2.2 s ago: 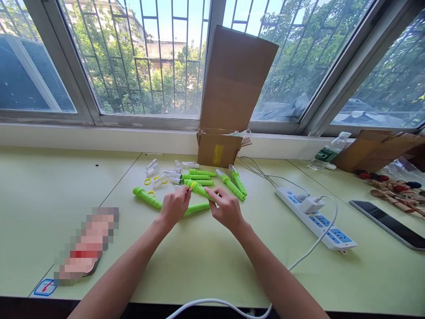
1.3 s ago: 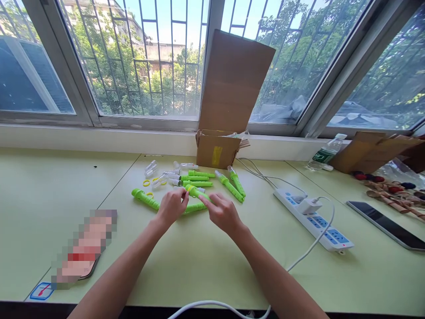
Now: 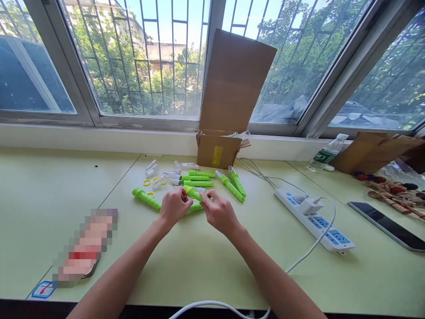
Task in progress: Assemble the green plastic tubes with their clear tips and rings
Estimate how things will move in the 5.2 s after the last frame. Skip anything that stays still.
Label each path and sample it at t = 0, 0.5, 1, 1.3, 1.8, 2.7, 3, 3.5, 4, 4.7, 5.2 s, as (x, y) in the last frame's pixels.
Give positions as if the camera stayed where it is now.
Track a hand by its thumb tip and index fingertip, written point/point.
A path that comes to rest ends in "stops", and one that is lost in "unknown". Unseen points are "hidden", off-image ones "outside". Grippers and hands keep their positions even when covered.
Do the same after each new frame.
left hand: (187, 199)/(186, 199) (190, 201)/(192, 199) (192, 195)/(191, 197) (189, 196)/(189, 198) (191, 200)/(190, 201) (191, 189)/(190, 186) (193, 191)/(192, 188) (197, 194)/(196, 189) (196, 195)/(198, 189) (194, 192)/(194, 188) (196, 195)/(195, 188)
right hand: (204, 203)/(200, 194) (210, 199)/(206, 187) (213, 200)/(204, 190) (214, 202)/(201, 191) (214, 203)/(200, 190) (212, 199)/(205, 190) (213, 199)/(204, 190) (216, 198)/(206, 191) (211, 202)/(203, 191) (206, 204)/(202, 191) (208, 200)/(205, 190)

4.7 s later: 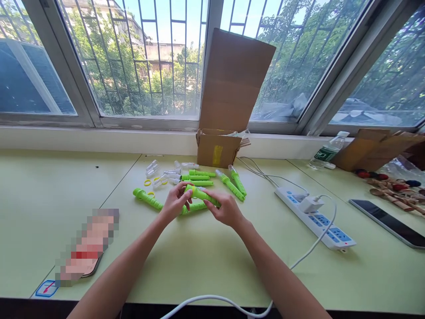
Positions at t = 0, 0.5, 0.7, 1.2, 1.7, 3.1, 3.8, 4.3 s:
green plastic tube: (203, 195) (201, 192) (201, 194) (202, 196) (201, 196) (200, 192) (205, 192) (212, 190)
yellow ring: (193, 191) (192, 190) (192, 191) (192, 190) (191, 192) (194, 187) (200, 188) (208, 186)
left hand: (194, 191)/(194, 187) (196, 194)/(195, 187) (194, 191)/(193, 186) (190, 188)/(193, 187) (194, 190)/(193, 189) (196, 193)/(196, 193) (182, 189)/(181, 190) (177, 189)/(179, 187)
right hand: (206, 203)/(202, 190) (208, 200)/(204, 189) (207, 199)/(205, 189) (206, 203)/(202, 192) (203, 204)/(200, 193) (203, 202)/(201, 195) (208, 198)/(207, 196) (212, 194)/(213, 192)

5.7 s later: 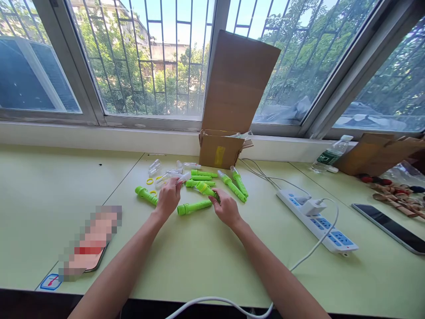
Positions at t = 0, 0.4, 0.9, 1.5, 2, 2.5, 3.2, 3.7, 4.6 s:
white translucent tip insert: (185, 178) (190, 184) (192, 188) (189, 190) (186, 190) (185, 186) (189, 188) (190, 186) (193, 183)
left hand: (181, 183)/(181, 181) (183, 186)/(185, 184) (185, 187)/(188, 188) (191, 189)/(190, 188) (190, 188)/(188, 190) (189, 186)/(186, 182) (192, 188)/(190, 181) (193, 189)/(192, 180) (175, 184)/(173, 178)
right hand: (211, 197)/(211, 191) (213, 197)/(211, 190) (213, 197)/(209, 189) (210, 198)/(208, 189) (209, 201)/(205, 191) (206, 204)/(205, 196) (208, 203)/(205, 198) (207, 202)/(204, 198) (203, 205)/(205, 202)

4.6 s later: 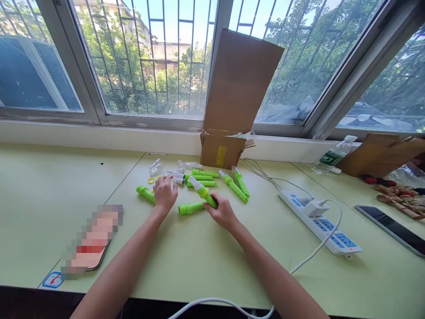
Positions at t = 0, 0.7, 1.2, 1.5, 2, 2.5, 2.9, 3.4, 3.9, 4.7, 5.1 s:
white translucent tip insert: (195, 183) (194, 183) (194, 184) (193, 186) (190, 190) (190, 189) (188, 189) stops
clear plastic cap: hidden hidden (173, 181) (164, 180) (177, 183) (183, 186) stops
left hand: (176, 183)/(174, 178) (169, 189)/(170, 180) (180, 180)/(177, 179) (169, 174)/(171, 184) (180, 180)/(179, 181) (190, 187)/(185, 183) (187, 185)/(183, 185) (183, 183)/(181, 183) stops
right hand: (205, 205)/(206, 202) (206, 205)/(206, 202) (206, 205)/(205, 200) (207, 206)/(205, 200) (206, 207)/(203, 200) (209, 205)/(209, 197) (209, 203)/(208, 194) (211, 201)/(212, 191) (218, 193)/(218, 185) (221, 188)/(219, 184) (220, 190)/(220, 182)

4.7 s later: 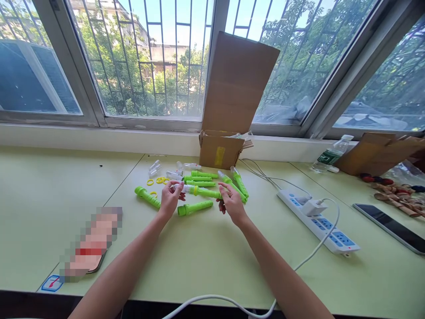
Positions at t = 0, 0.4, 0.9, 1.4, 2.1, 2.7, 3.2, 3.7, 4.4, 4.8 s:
green plastic tube: (209, 193) (208, 192) (207, 192) (208, 193) (204, 196) (200, 201) (206, 204) (202, 197) (205, 208) (203, 203)
yellow ring: (196, 190) (196, 189) (195, 189) (196, 190) (194, 192) (190, 196) (194, 197) (194, 195) (193, 201) (193, 198)
left hand: (184, 184)/(180, 185) (183, 184)/(180, 185) (182, 184)/(180, 184) (183, 184)/(181, 185) (184, 184)/(182, 184) (182, 183)/(178, 189) (185, 184)/(181, 188) (185, 184)/(182, 192) (182, 187)/(178, 196) (183, 184)/(182, 190)
right hand: (220, 188)/(218, 184) (219, 191)/(219, 183) (217, 193)/(218, 184) (216, 192)/(213, 187) (212, 196)/(211, 198) (203, 207)/(202, 198) (207, 201)/(204, 212) (208, 203)/(206, 194) (205, 207)/(207, 216) (202, 207)/(200, 203)

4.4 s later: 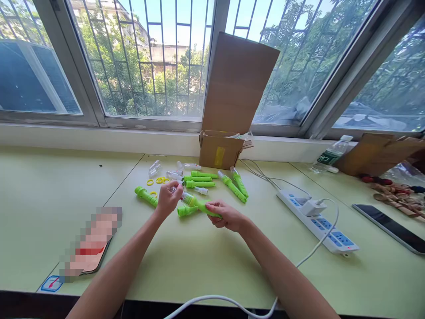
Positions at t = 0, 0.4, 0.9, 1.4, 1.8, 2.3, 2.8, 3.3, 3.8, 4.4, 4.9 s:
green plastic tube: (205, 208) (203, 203) (208, 201) (203, 208) (202, 209) (205, 201) (201, 207) (203, 207) (216, 188) (225, 190) (228, 187)
yellow ring: (193, 201) (193, 197) (198, 200) (195, 205) (195, 204) (196, 198) (194, 202) (195, 203) (212, 183) (222, 186) (225, 182)
white translucent tip insert: (184, 196) (183, 193) (188, 198) (187, 201) (186, 198) (187, 195) (186, 197) (187, 197) (206, 175) (218, 180) (221, 176)
clear plastic cap: (180, 193) (179, 191) (184, 196) (183, 198) (182, 194) (182, 193) (182, 194) (183, 195) (204, 174) (217, 178) (221, 174)
green plastic tube: (190, 210) (190, 210) (190, 210) (190, 210) (190, 210) (190, 210) (190, 210) (190, 210) (190, 210) (200, 208) (199, 208)
left hand: (182, 186)/(178, 195) (183, 183)/(181, 190) (189, 189)/(183, 201) (185, 193)/(179, 202) (187, 187)/(183, 192) (189, 187)/(183, 195) (186, 189)/(180, 196) (188, 187)/(183, 194) (194, 193)/(188, 187) (202, 215)/(203, 207) (198, 213)/(201, 209)
right hand: (205, 206)/(207, 215) (202, 207)/(199, 203) (213, 202)/(215, 204) (208, 218)/(213, 221) (201, 221)/(210, 222) (213, 203)/(213, 205) (203, 215)/(208, 219) (200, 214)/(207, 218) (220, 197)/(219, 188) (227, 197)/(227, 193) (230, 194)/(232, 191)

